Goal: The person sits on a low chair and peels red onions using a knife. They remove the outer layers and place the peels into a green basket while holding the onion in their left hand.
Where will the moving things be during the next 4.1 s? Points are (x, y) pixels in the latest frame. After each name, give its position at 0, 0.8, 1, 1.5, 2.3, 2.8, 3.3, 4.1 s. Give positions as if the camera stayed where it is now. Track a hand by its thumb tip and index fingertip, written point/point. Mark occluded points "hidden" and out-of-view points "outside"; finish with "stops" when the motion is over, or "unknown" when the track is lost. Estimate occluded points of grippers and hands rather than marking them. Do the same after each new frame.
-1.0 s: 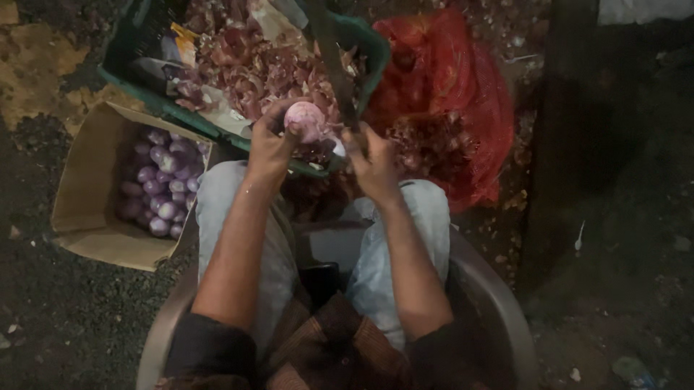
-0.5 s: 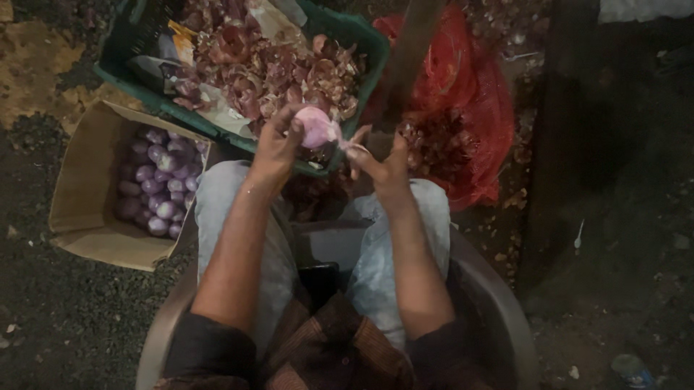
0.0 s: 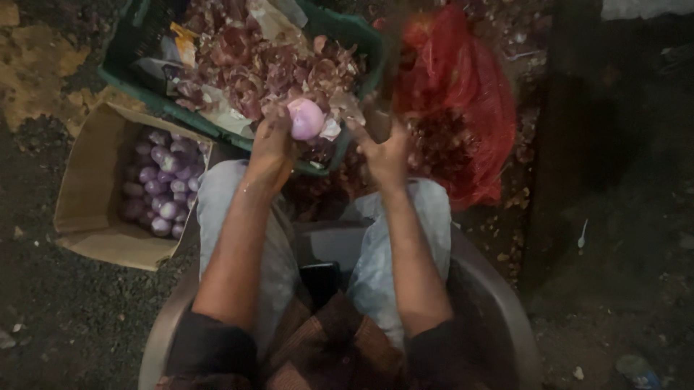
long knife: (384, 81) (374, 94) (383, 85) (386, 72) (373, 46) (440, 120) (443, 102) (453, 50)
peeled pink-purple onion: (305, 119) (344, 119) (346, 112) (346, 120) hidden hidden hidden hidden
left hand: (279, 105)/(306, 101) (323, 121)/(328, 103) (326, 118)/(322, 99) (331, 108)/(332, 102) (311, 107)/(274, 78) (412, 181)/(415, 166) (410, 145)/(400, 117) (376, 90)/(385, 62)
right hand: (347, 123)/(366, 97) (355, 118)/(349, 112) (364, 113)/(358, 105) (356, 117)/(363, 108) (360, 83)/(363, 73) (426, 149)/(427, 146) (435, 172)/(436, 170) (442, 105)/(437, 104)

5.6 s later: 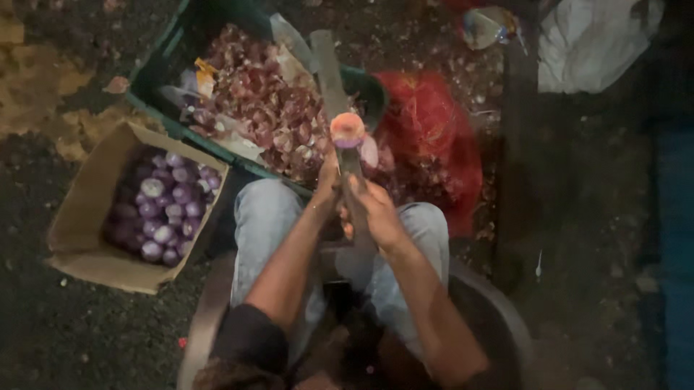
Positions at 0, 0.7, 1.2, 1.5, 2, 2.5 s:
long knife: (343, 141) (421, 96) (426, 110) (369, 153) (360, 138) (311, 150)
unpeeled red onion: (349, 141) (358, 143) (347, 132) (336, 142) (329, 149) (331, 146)
left hand: (349, 137)/(362, 141) (345, 137)/(355, 120) (318, 119)/(338, 108) (301, 119)/(341, 116) (310, 123)/(334, 123) (309, 118)/(337, 115)
right hand: (356, 185)/(338, 190) (373, 154)/(394, 131) (411, 155)/(399, 156) (374, 210)/(355, 208) (360, 189)/(347, 197) (326, 200)/(308, 206)

